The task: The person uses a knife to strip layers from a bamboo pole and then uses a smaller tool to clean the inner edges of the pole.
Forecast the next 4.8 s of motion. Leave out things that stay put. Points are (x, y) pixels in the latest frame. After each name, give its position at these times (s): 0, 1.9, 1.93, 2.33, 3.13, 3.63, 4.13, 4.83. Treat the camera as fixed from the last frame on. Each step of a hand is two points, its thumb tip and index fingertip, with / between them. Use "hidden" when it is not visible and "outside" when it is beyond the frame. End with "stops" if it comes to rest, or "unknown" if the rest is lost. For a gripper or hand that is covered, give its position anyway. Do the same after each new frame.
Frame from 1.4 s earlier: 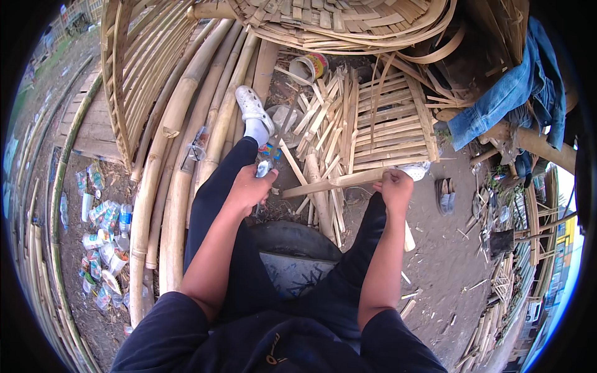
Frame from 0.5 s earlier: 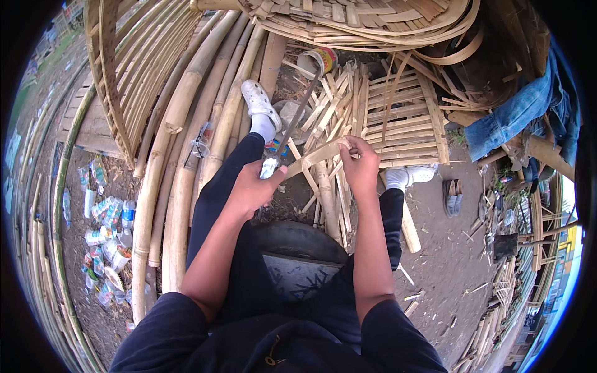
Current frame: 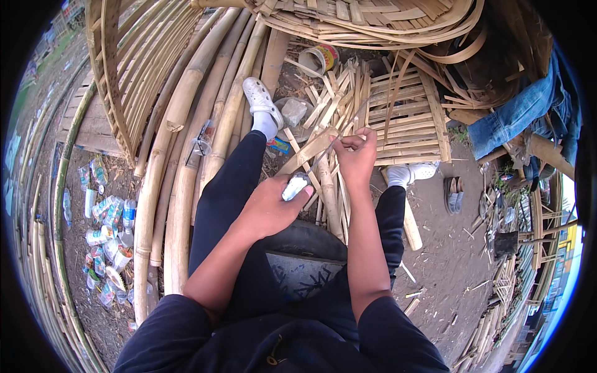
long knife with metal handle: (322, 157) (293, 130) (294, 127) (280, 122) (296, 132) (283, 132) (290, 132) (278, 148)
flat bamboo slat: (308, 153) (308, 155) (307, 155) (294, 156) (295, 162) (289, 161) (290, 161) (285, 154)
thick bamboo club with a node: (328, 194) (317, 185) (318, 186) (341, 151) (543, 241) (349, 133) (541, 174) (329, 148)
left hand: (310, 189)/(294, 197) (260, 179)/(242, 170) (259, 177)/(240, 169) (235, 162)/(224, 161) (245, 173)/(237, 165) (243, 174)/(236, 167) (248, 179)/(242, 171) (246, 188)/(240, 182)
right hand: (333, 139)/(355, 133) (318, 218)/(331, 210) (319, 217)/(331, 211) (338, 197)/(340, 193) (483, 186)/(499, 177) (351, 195)/(357, 188) (451, 165)/(459, 162) (342, 198)/(347, 192)

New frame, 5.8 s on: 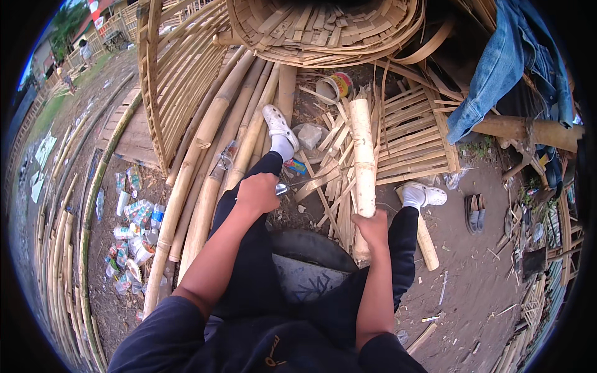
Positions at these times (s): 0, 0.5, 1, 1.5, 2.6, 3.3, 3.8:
flat bamboo slat: (318, 179) (321, 163) (311, 171) (306, 173) (321, 172) (330, 176) (314, 168)
thick bamboo club with a node: (364, 160) (372, 154) (338, 175) (395, 137) (347, 174) (352, 178) (349, 174)
left hand: (269, 195)/(270, 189) (263, 189)/(263, 183) (261, 191)/(259, 184) (256, 199)/(255, 193) (273, 202)/(270, 195) (283, 206)/(281, 202) (275, 204)/(273, 200)
right hand: (355, 217)/(358, 217) (365, 216)/(371, 212) (335, 224)/(340, 222) (363, 207)/(370, 203) (348, 214)/(354, 212) (350, 223)/(354, 222) (353, 218)/(359, 215)

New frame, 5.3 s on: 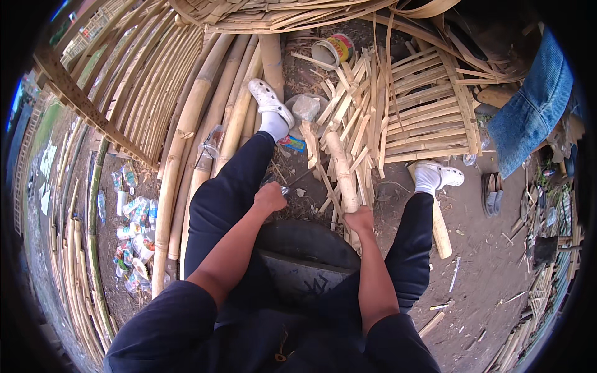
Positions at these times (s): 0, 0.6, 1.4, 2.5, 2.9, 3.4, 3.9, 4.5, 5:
long knife with metal handle: (302, 176) (305, 172) (308, 179) (298, 182) (301, 184) (298, 187) (300, 187) (294, 190) (301, 186)
flat bamboo slat: (312, 147) (319, 134) (312, 147) (312, 134) (322, 131) (320, 132) (342, 142) (328, 146) (333, 149)
thick bamboo club with a node: (342, 173) (375, 128) (341, 178) (338, 177) (341, 188) (339, 184) (361, 172) (367, 165) (355, 172)
left hand: (280, 197)/(275, 190) (286, 199)/(282, 193) (291, 203)/(286, 195) (280, 203)/(274, 196) (284, 207)/(279, 198) (280, 208)/(275, 203) (283, 205)/(280, 200) (282, 207)/(276, 199) (285, 207)/(280, 204)
right hand: (348, 212)/(357, 208) (367, 189)/(374, 185) (348, 217)/(358, 213) (344, 215)/(355, 212) (347, 215)/(358, 209) (346, 217)/(357, 213) (355, 209)/(364, 208) (357, 202)/(362, 199) (345, 197)/(357, 194)

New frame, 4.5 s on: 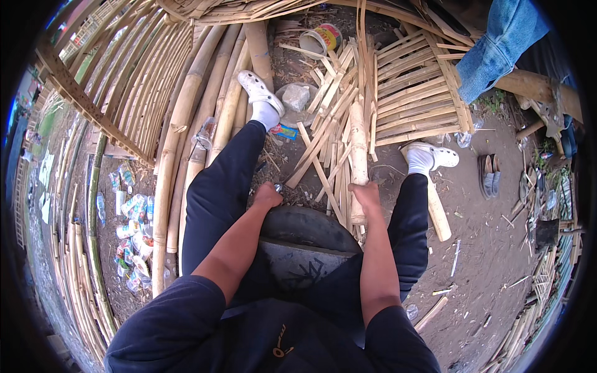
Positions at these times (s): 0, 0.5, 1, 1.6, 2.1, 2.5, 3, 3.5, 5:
long knife with metal handle: (289, 180) (296, 176) (295, 168) (284, 139) (300, 146) (301, 147) (283, 139) (300, 145) (280, 140)
flat bamboo slat: (321, 135) (325, 137) (322, 138) (328, 143) (321, 151) (321, 147) (300, 144) (315, 161) (291, 149)
thick bamboo club with a node: (358, 149) (348, 159) stops
left hand: (277, 197)/(272, 190) (280, 197)/(276, 195) (273, 195)/(272, 199) (287, 180)/(278, 180) (310, 192)/(298, 184) (312, 191)/(301, 185) (306, 184)/(296, 176) (314, 191)/(304, 184) (298, 175)/(297, 173)
right hand: (351, 188)/(356, 185) (341, 185)/(353, 182) (320, 162)/(315, 166) (319, 170)/(318, 166) (314, 182)/(313, 180) (314, 188)/(315, 180) (311, 192)/(314, 186) (316, 192)/(318, 190) (334, 126)/(338, 139)

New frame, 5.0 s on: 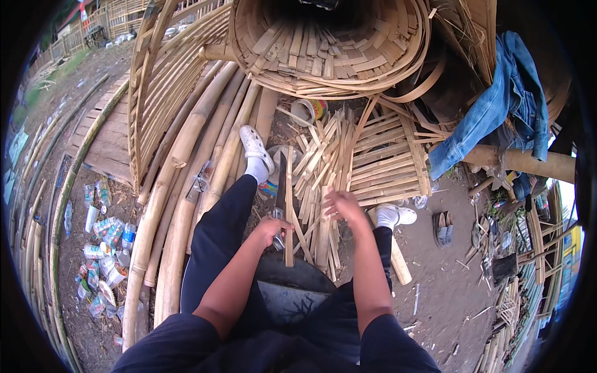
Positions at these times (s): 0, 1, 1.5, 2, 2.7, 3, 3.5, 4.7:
long knife with metal handle: (281, 196) (284, 207) (304, 226) (321, 229) (326, 231) (327, 233) (322, 231) (373, 234)
left hand: (293, 227)/(291, 226) (295, 229)/(290, 231) (296, 252)/(291, 252) (306, 253)/(300, 250) (309, 257)/(305, 253) (308, 260)/(304, 256) (301, 257)/(297, 254) (347, 256)/(342, 253)
right hand: (330, 190)/(329, 201) (347, 196)/(345, 197) (382, 240)/(374, 242) (382, 285)/(377, 285) (391, 284)/(391, 288) (387, 290)/(387, 293) (426, 308)/(426, 307) (351, 371)/(348, 371)

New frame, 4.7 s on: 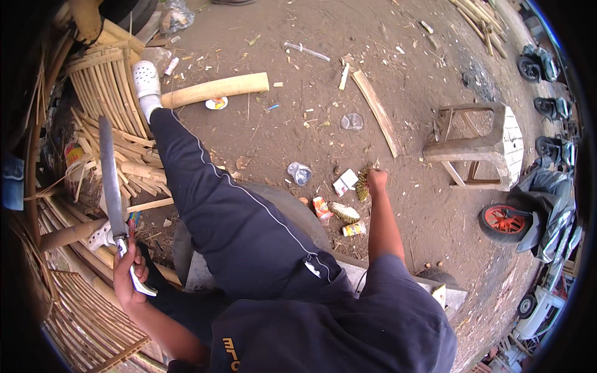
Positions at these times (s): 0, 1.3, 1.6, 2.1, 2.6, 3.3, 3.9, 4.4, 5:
long knife with metal handle: (114, 196) (132, 246) (118, 251) (117, 246) (125, 260) (100, 262) (105, 268) (99, 276) (97, 265)
thick bamboo club with a node: (142, 171) (142, 171) (142, 171) (142, 171) (142, 171) (142, 171) (142, 171) (142, 171) (163, 167)
hollow bamboo tube: (216, 90) (214, 84) (212, 50) (65, 97) (86, 226) (106, 239) (109, 243) (98, 264) (99, 244)
left hand: (129, 246)/(131, 243) (159, 286)/(157, 286) (148, 283)/(147, 285) (140, 257)/(142, 258) (146, 264)/(148, 267) (134, 277)/(138, 279) (135, 291)/(143, 292) (131, 301)/(138, 303) (123, 295)/(131, 297)
right hand: (367, 168)/(365, 171) (267, 73)/(268, 77) (261, 17)/(267, 19) (84, 31)/(79, 21) (71, 211)/(67, 207) (102, 234)/(86, 223) (108, 248)/(86, 224) (162, 169)/(162, 154) (181, 179)/(186, 165)

